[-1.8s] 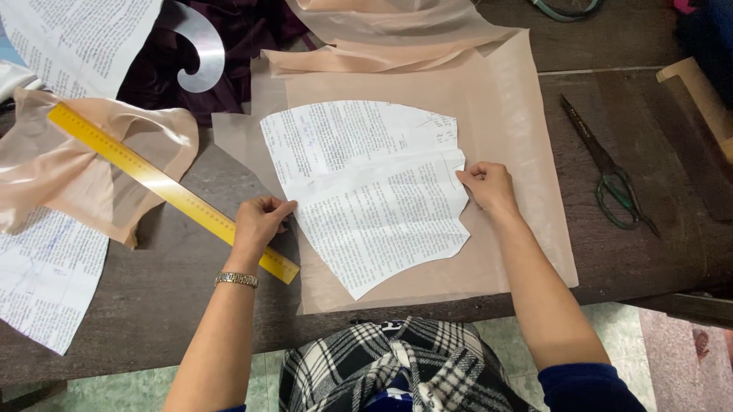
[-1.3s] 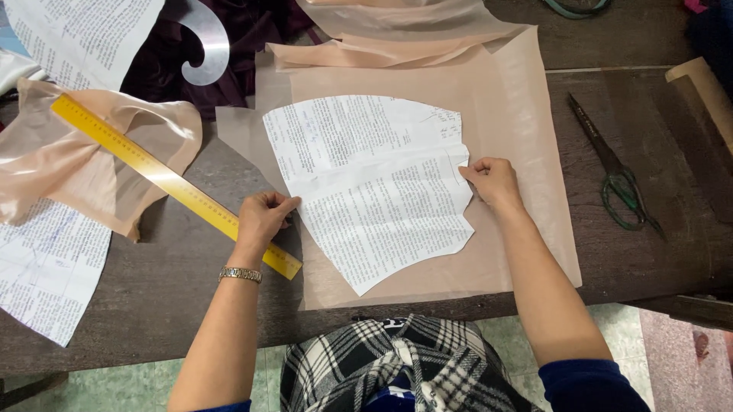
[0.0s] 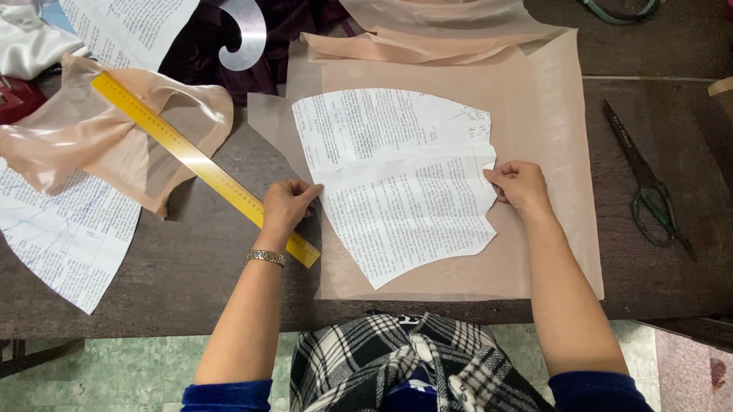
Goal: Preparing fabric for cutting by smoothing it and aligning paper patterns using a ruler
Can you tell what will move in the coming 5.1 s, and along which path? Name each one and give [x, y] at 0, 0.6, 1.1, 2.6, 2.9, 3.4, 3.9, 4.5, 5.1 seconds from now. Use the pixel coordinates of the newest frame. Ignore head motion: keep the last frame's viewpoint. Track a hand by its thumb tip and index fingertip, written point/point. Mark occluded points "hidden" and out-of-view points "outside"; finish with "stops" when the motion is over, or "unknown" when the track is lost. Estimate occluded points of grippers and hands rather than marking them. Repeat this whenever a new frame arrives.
white printed paper pattern with scalloped edge: [397, 183] [397, 184] [399, 181] [398, 183] [412, 185] [533, 164] [272, 201] [192, 240] [197, 240]
large folded sheer peach fabric: [515, 137] [515, 137] [515, 137] [515, 137] [515, 137] [515, 137] [515, 137] [463, 197] [454, 200]
left hand: [321, 187]/[314, 196] [321, 190]/[314, 196] [319, 187]/[313, 196] [318, 188]/[314, 194] [317, 186]/[312, 192] [326, 156]/[312, 161] [153, 216]/[159, 196] [113, 259]/[73, 254] [347, 273]/[343, 274]
right hand: [484, 174]/[492, 176] [484, 174]/[493, 177] [479, 166]/[488, 165] [469, 169]/[476, 163] [489, 162]/[494, 159] [625, 156]/[621, 143] [387, 164]/[390, 168] [390, 101]/[382, 101] [370, 109]/[357, 104]

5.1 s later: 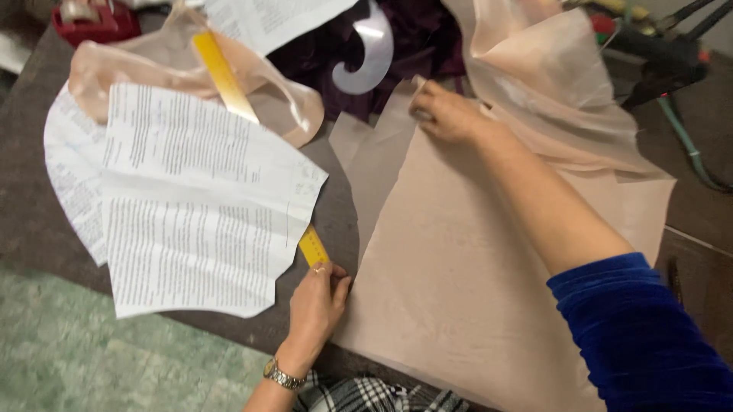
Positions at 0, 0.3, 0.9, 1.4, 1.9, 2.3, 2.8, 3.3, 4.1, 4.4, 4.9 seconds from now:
large folded sheer peach fabric: [487, 252] [472, 250] [473, 245] [463, 243] [496, 244] [494, 229] [497, 216] [499, 210] [514, 222] [498, 213] [514, 223]
yellow ruler: [312, 244] [312, 244] [312, 244] [312, 244] [312, 244] [340, 222] [354, 239] [382, 275] stops
left hand: [347, 281]/[343, 280] [343, 283]/[340, 286] [347, 288]/[341, 295] [324, 276]/[318, 284] [333, 265]/[325, 260] [351, 250]/[335, 242] [360, 259]/[356, 244] [382, 218]/[372, 209] [401, 197]/[391, 205] [378, 191]/[368, 200] [396, 192]/[381, 198]
right hand: [422, 124]/[411, 114] [423, 122]/[419, 122] [418, 105]/[415, 106] [393, 102]/[390, 102] [602, 205]/[607, 195] [641, 287]/[639, 288] [656, 274]/[660, 279] [652, 282]/[649, 287] stops

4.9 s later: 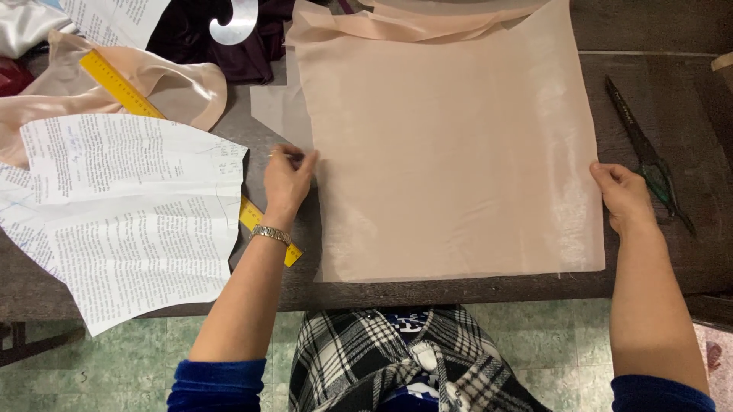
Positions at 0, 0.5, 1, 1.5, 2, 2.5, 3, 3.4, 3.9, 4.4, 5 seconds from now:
large folded sheer peach fabric: [449, 151] [449, 151] [449, 150] [445, 149] [441, 149] [436, 147] [438, 142] [417, 131] [397, 131] [377, 126] [380, 123]
left hand: [316, 154]/[305, 165] [329, 164]/[318, 171] [313, 154]/[303, 161] [312, 185]/[295, 176] [299, 177]/[285, 172] [293, 116]/[291, 116] [294, 109]/[279, 99] [354, 248]/[318, 211] [348, 236]/[307, 203] stops
right hand: [594, 163]/[592, 171] [593, 161]/[591, 170] [592, 160]/[590, 170] [590, 162]/[590, 168] [597, 158]/[594, 167] [533, 121]/[532, 117] [483, 106]/[482, 103] [312, 30]/[309, 14] outside outside outside

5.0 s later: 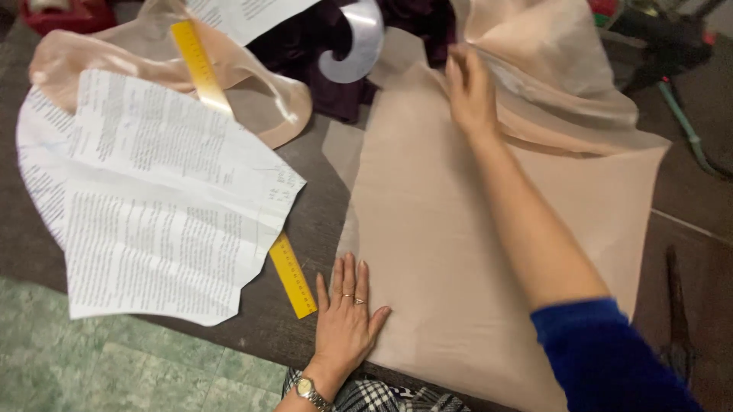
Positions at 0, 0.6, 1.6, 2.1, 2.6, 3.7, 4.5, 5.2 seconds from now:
white printed paper pattern with scalloped edge: [174, 198] [174, 198] [155, 186] [132, 211] [482, 257] [492, 267] [490, 266] [485, 265]
large folded sheer peach fabric: [481, 235] [482, 242] [618, 266] stops
left hand: [389, 307]/[364, 262] [417, 217]/[407, 173] [67, 287]/[55, 290] outside [391, 360]/[381, 351] [428, 348]/[418, 355] [428, 344]/[417, 348] [426, 344]/[414, 348]
right hand: [451, 67]/[449, 55] [532, 229]/[553, 210] [271, 177]/[278, 184] [237, 173]/[242, 168] [588, 236]/[589, 220] [578, 278]/[590, 270] [576, 282]/[591, 275] [575, 284]/[589, 276]

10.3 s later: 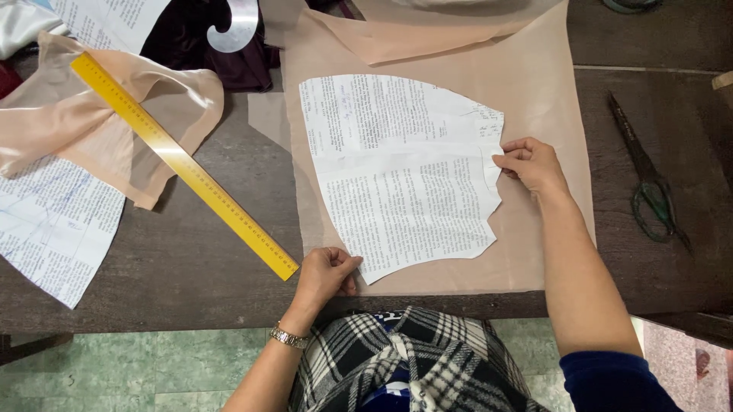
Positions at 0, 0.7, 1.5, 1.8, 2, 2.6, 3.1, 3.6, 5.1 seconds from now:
dark scissors with green handles: [646, 172] [646, 172] [646, 172] [646, 172] [646, 172] [646, 172] [660, 169] [658, 163] [679, 144]
left hand: [361, 260]/[355, 270] [359, 260]/[351, 275] [360, 246]/[353, 264] [346, 235]/[344, 232] [346, 234]/[347, 232] [344, 233]/[341, 232] [343, 233]/[341, 232] [342, 232]/[339, 232] [346, 229]/[345, 227]
right hand: [494, 160]/[505, 149] [492, 161]/[500, 153] [492, 161]/[500, 152] [491, 160]/[501, 150] [491, 159]/[499, 152] [605, 146]/[610, 145] [648, 204]/[668, 196] [647, 198]/[669, 190] [515, 188]/[511, 184]

